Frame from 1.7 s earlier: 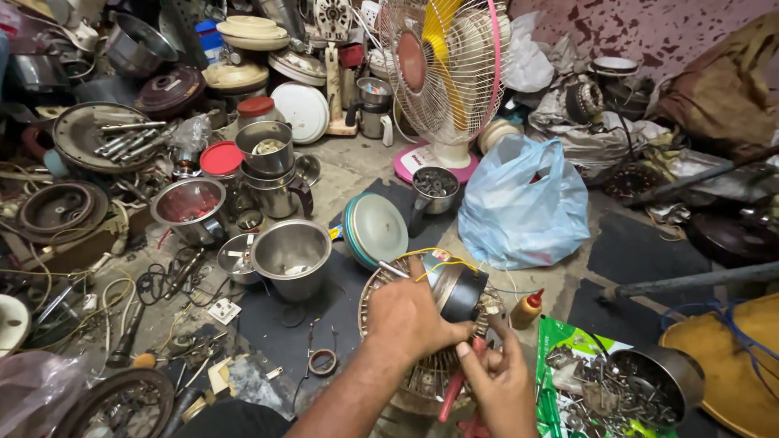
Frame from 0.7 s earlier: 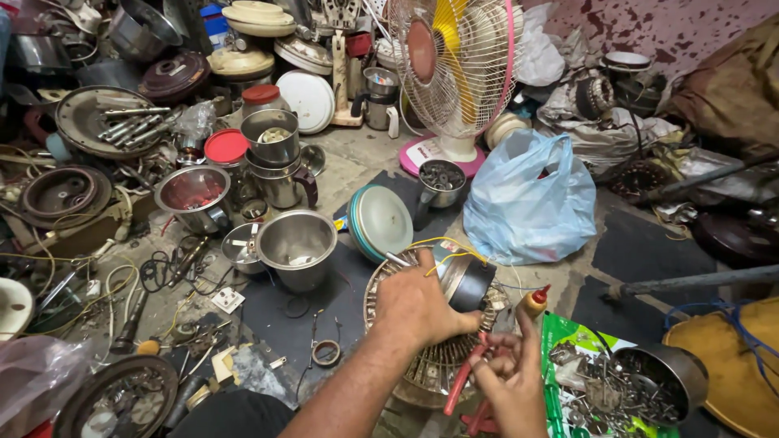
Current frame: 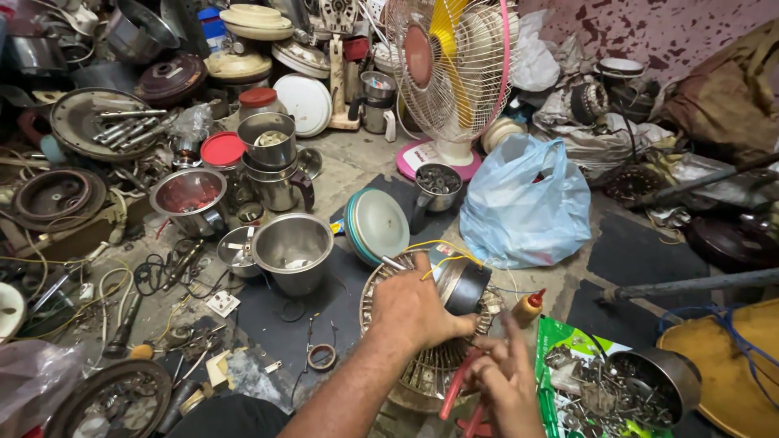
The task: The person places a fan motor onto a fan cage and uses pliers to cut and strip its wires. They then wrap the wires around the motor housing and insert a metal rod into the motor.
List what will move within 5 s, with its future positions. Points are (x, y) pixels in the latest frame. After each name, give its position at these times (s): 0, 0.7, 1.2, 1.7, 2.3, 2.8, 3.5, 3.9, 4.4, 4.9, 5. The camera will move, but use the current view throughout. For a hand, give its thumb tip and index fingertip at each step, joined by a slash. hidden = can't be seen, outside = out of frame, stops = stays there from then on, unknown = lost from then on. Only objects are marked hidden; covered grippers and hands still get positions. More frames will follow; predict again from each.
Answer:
left hand: (473, 325)/(411, 263) (472, 324)/(409, 264) (471, 325)/(409, 264) (472, 329)/(410, 264) (472, 327)/(409, 267) (476, 329)/(411, 265) (475, 330)/(412, 267) (474, 334)/(408, 260) (479, 320)/(421, 254) (468, 312)/(407, 257) (472, 309)/(410, 253)
right hand: (483, 368)/(499, 318) (488, 356)/(500, 318) (477, 361)/(496, 316) (454, 363)/(466, 351) (456, 351)/(461, 331) (470, 345)/(471, 339) (494, 329)/(487, 336) (593, 318)/(550, 312) (458, 353)/(460, 339) (452, 352)/(455, 331) (452, 345)/(455, 334)

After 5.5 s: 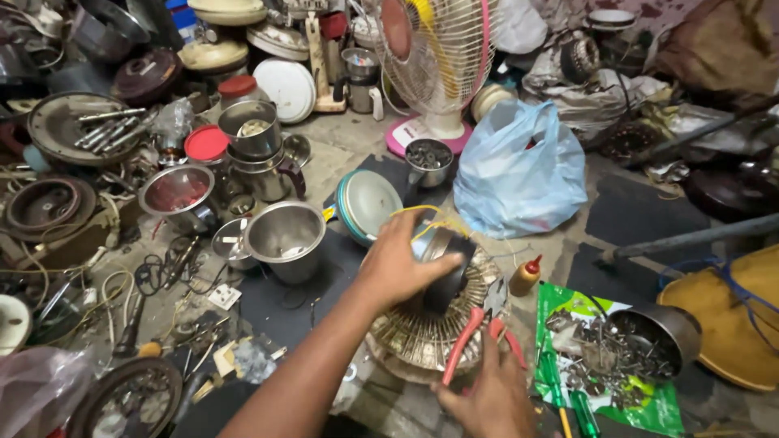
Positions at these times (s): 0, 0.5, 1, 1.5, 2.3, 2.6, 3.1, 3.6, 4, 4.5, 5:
red-handled pliers: (487, 328) (503, 344) (427, 368) (506, 361) (499, 335) (507, 337) (503, 332) (506, 329) (501, 338) (499, 339) (495, 329)
left hand: (463, 263)/(425, 207) (473, 267)/(439, 216) (470, 261)/(434, 219) (464, 261)/(429, 217) (456, 248)/(421, 218) stops
right hand: (441, 390)/(492, 322) (480, 369)/(497, 340) (401, 378)/(405, 349) (504, 398)/(522, 365) (559, 392)/(527, 339) (566, 399)/(531, 347) (570, 383)/(537, 334) (572, 376)/(541, 330) (561, 393)/(531, 340) (560, 393)/(530, 345) (561, 383)/(531, 333)

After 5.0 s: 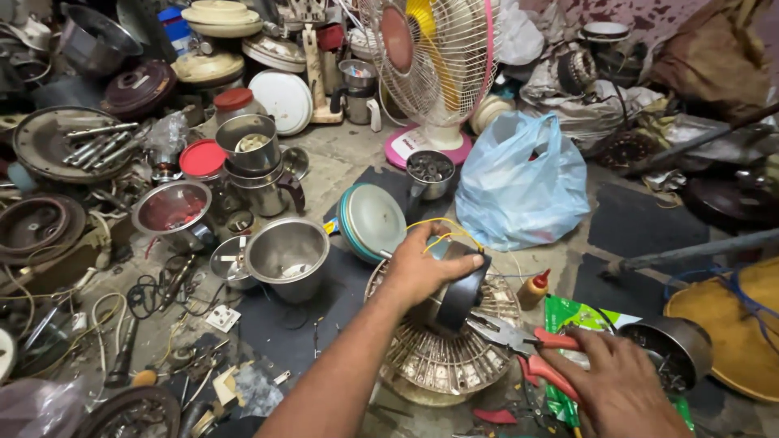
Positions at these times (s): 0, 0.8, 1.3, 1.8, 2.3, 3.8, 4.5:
fan motor with yellow wires: (449, 285) (447, 288) (449, 288) (447, 290) (449, 293) (437, 310) (441, 308)
red-handled pliers: (532, 349) (531, 353) (533, 359) (534, 358) (553, 383) (545, 344) (551, 342)
left hand: (476, 267)/(443, 233) (476, 269)/(442, 235) (477, 269)/(443, 236) (476, 270)/(445, 237) (472, 277)/(447, 241) (461, 281)/(446, 259) (465, 278)/(448, 255)
right hand: (580, 399)/(548, 348) (575, 403)/(546, 352) (578, 417)/(540, 363) (571, 403)/(545, 360) (579, 412)/(561, 373) (573, 396)/(539, 339) (583, 384)/(552, 338)

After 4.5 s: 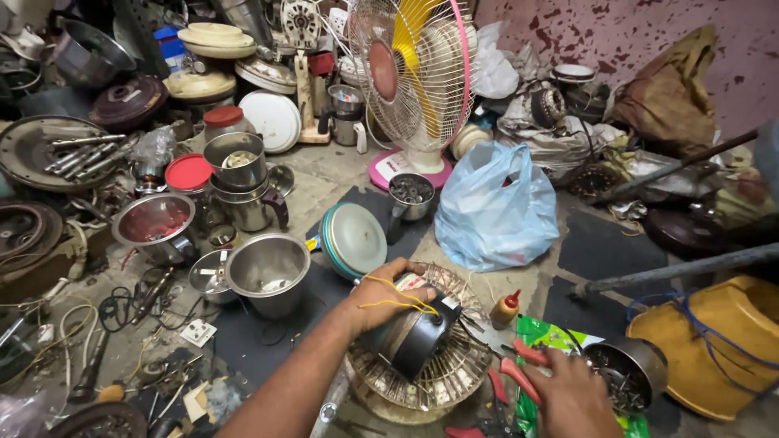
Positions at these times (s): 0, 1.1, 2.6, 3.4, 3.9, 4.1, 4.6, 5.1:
fan motor with yellow wires: (409, 325) (408, 321) (417, 311) (420, 310) (423, 313) (426, 315) (421, 310) (420, 309)
red-handled pliers: (514, 360) (513, 357) (430, 412) (511, 389) (493, 301) (488, 306) stops
left hand: (432, 296)/(418, 274) (363, 280)/(373, 279) (375, 281)/(376, 285) (367, 277)/(371, 281) (364, 281)/(375, 280) (365, 283)/(371, 286) (357, 283)/(368, 284) (355, 286)/(363, 286)
right hand: (542, 401)/(515, 356) (499, 395)/(513, 367) (407, 417)/(409, 406) (477, 373)/(489, 367) (462, 320)/(484, 312) (456, 324)/(471, 311) stops

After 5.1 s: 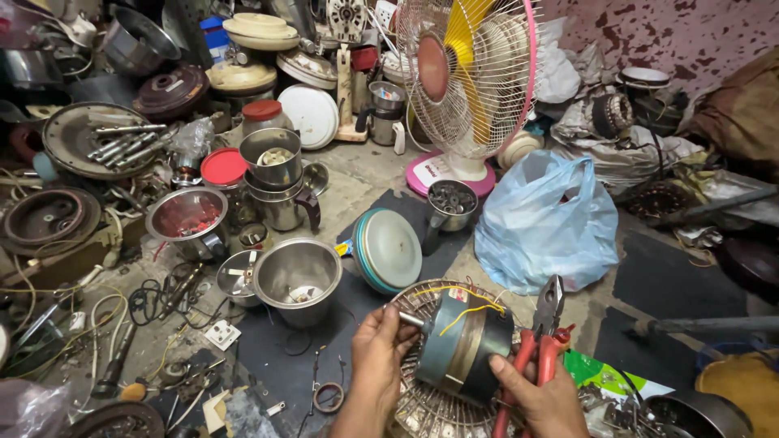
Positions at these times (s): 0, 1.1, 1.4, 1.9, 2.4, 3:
red-handled pliers: (539, 344) (536, 346) (540, 349) (541, 352) (571, 362) (556, 420)
left hand: (392, 306)/(399, 306) (396, 302)/(393, 308) (403, 300)/(394, 311) (395, 316)/(398, 303) (450, 393)/(405, 338) (484, 395)/(417, 326)
right hand: (497, 360)/(516, 343) (495, 363)/(516, 340) (497, 364)/(519, 340) (499, 363)/(518, 344) (557, 398)/(571, 363) outside/(561, 415)

